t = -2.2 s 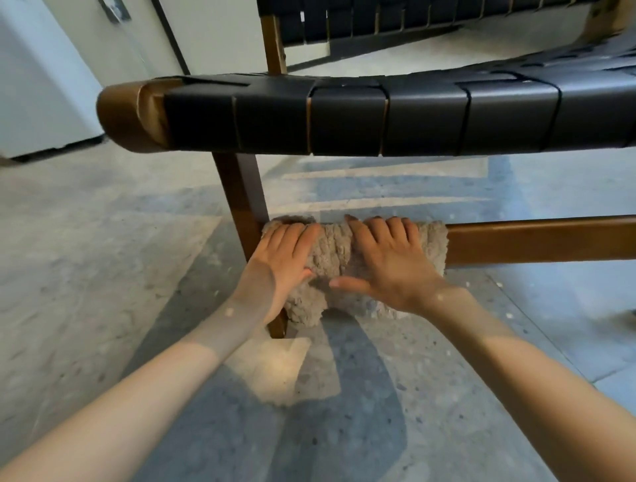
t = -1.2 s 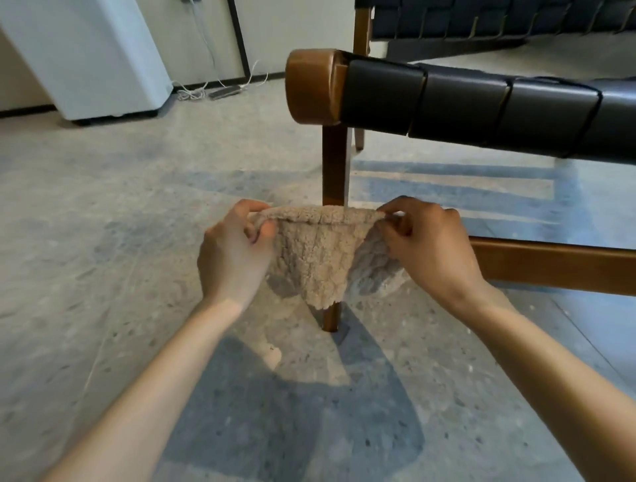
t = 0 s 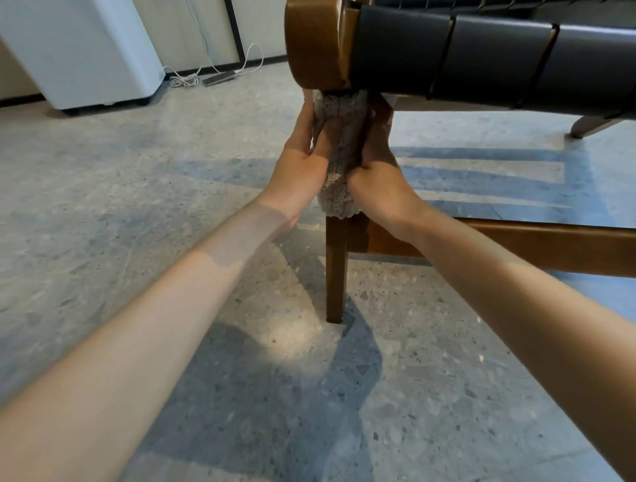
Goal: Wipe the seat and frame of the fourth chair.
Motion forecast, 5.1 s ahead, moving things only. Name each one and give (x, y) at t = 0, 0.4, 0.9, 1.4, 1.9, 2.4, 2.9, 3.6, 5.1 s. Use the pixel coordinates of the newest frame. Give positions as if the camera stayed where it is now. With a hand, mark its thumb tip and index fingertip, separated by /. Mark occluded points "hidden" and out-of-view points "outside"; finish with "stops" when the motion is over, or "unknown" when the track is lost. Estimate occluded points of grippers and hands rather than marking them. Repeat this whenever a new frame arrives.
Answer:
gray fluffy cleaning cloth: (341, 154) (343, 192) (346, 232) (351, 271) (350, 270) (337, 308) (337, 274) (455, 305) outside
left hand: (333, 120)/(318, 85) (331, 194)/(336, 174) (325, 259)/(322, 226) (327, 281)/(318, 250) (327, 273)/(334, 256) (328, 280)/(318, 258) (334, 274)/(332, 251) (455, 291)/(434, 260) outside
right hand: (348, 171)/(341, 176) (344, 226)/(335, 184) (340, 270)/(354, 222) (340, 288)/(352, 268) (338, 277)/(329, 299) (349, 296)/(377, 276) (336, 280)/(341, 249) (462, 294)/(485, 266) outside

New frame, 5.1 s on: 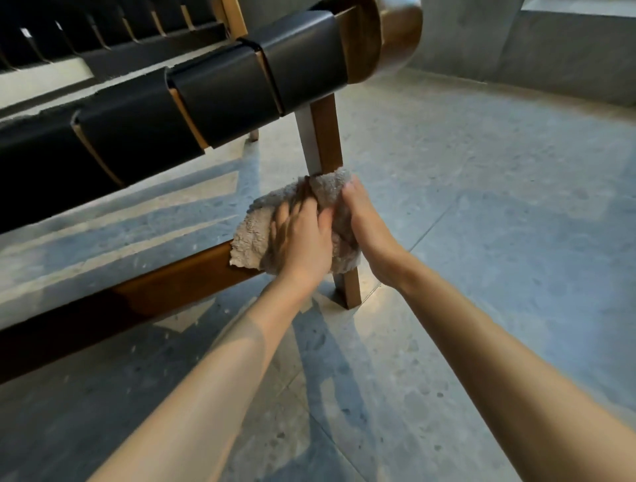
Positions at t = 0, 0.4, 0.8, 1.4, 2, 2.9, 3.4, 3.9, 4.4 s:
gray fluffy cleaning cloth: (318, 204) (312, 194) (325, 196) (326, 193) (345, 270) (339, 277) (342, 294) (343, 344) outside
left hand: (324, 203)/(321, 204) (322, 195)/(306, 196) (322, 182)/(326, 194) (333, 197)/(327, 173) (352, 281)/(347, 261) (345, 284)/(338, 259) (347, 302)/(348, 297) (342, 306)/(338, 271) (4, 408)/(41, 322)
right hand: (344, 186)/(323, 185) (334, 173)/(336, 136) (335, 167)/(335, 133) (336, 178)/(337, 142) (351, 253)/(352, 211) (342, 266)/(339, 234) (355, 285)/(350, 249) (349, 289)/(352, 265) outside

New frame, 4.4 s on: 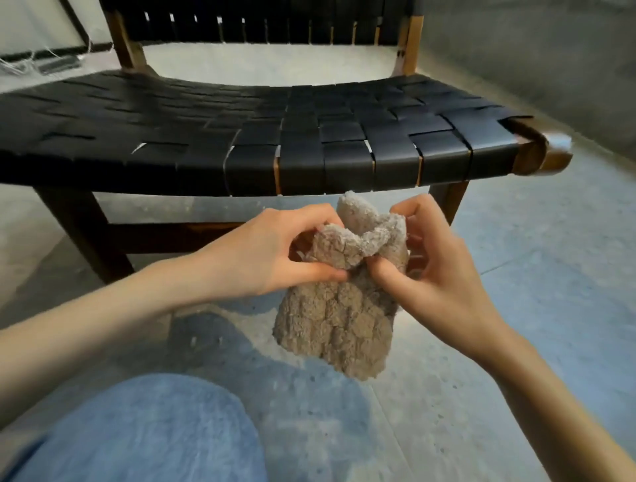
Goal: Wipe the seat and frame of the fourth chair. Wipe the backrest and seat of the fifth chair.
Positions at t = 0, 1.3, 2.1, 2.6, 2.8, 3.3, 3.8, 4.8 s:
gray fluffy cleaning cloth: (343, 293) hidden hidden hidden hidden outside outside outside

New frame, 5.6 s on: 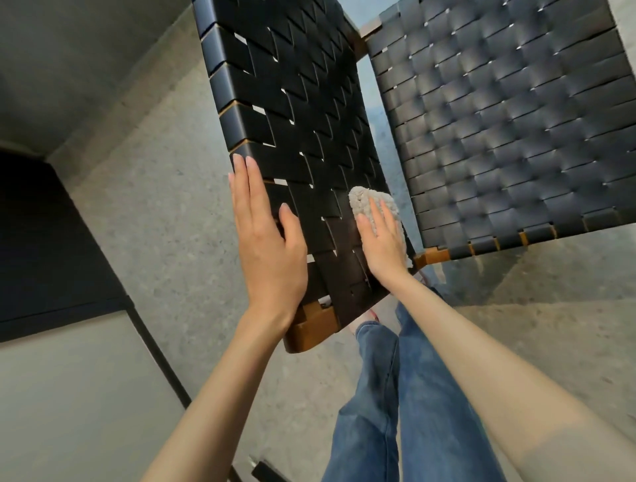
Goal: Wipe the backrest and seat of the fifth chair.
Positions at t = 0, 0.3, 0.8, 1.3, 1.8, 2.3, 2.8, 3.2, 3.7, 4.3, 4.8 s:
gray fluffy cleaning cloth: (372, 214) (390, 212) (379, 231) (350, 227) (396, 221) (367, 222) (305, 181) (329, 163) (345, 168) (385, 187) (261, 84)
left hand: (283, 203)/(245, 158) (284, 203)/(248, 157) (283, 204)/(247, 158) (298, 208)/(284, 162) (310, 212)/(309, 190) (287, 202)/(281, 161) (241, 157)/(222, 122) (246, 108)/(213, 69) (263, 118)/(220, 69) (260, 118)/(219, 68) (236, 108)/(217, 76)
right hand: (362, 215)/(373, 194) (383, 216)/(403, 206) (366, 240)/(371, 220) (340, 239)/(344, 213) (396, 217)/(407, 214) (361, 225)/(360, 207) (285, 192)/(283, 157) (316, 161)/(320, 135) (336, 167)/(341, 150) (383, 181)/(386, 185) (248, 102)/(245, 63)

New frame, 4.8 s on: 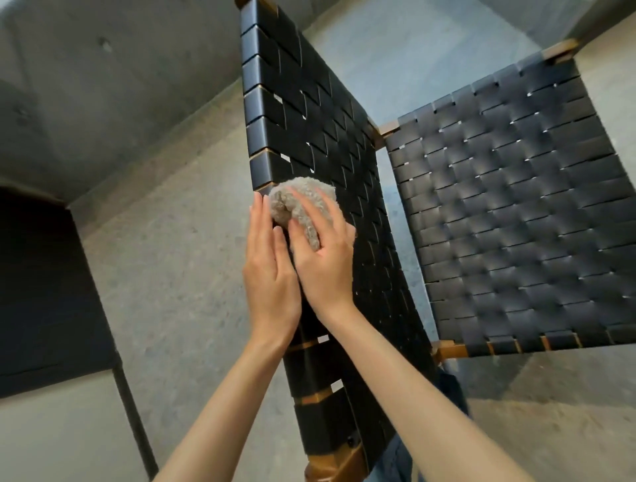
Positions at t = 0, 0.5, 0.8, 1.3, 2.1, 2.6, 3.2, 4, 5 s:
gray fluffy cleaning cloth: (304, 207) (347, 203) (382, 221) (359, 199) (355, 157) (371, 181) (290, 58) (369, 159) (362, 120)
left hand: (279, 228)/(264, 195) (279, 176)/(258, 132) (287, 163)/(265, 117) (279, 157)/(262, 118) (282, 118)/(261, 71) (280, 118)/(260, 74) (268, 63)/(252, 28) (274, 64)/(253, 21) (274, 65)/(257, 21)
right hand: (290, 221)/(292, 188) (339, 208)/(343, 188) (381, 221)/(385, 212) (347, 205)/(350, 177) (348, 162)/(351, 134) (369, 183)/(370, 170) (274, 57)/(272, 39) (370, 155)/(371, 154) (361, 119)/(361, 116)

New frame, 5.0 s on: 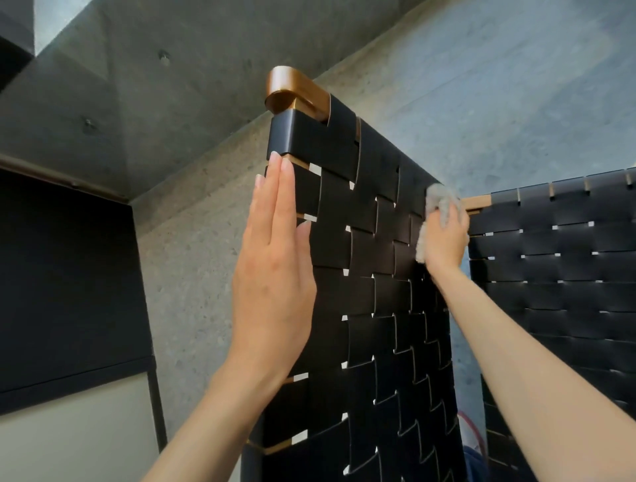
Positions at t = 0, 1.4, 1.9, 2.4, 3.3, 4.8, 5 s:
gray fluffy cleaning cloth: (438, 211) (291, 290) outside outside outside outside outside
left hand: (306, 223)/(285, 158) (269, 386)/(249, 323) outside outside outside outside outside/(328, 463)
right hand: (437, 212)/(439, 201) (287, 307)/(262, 263) outside outside outside outside outside

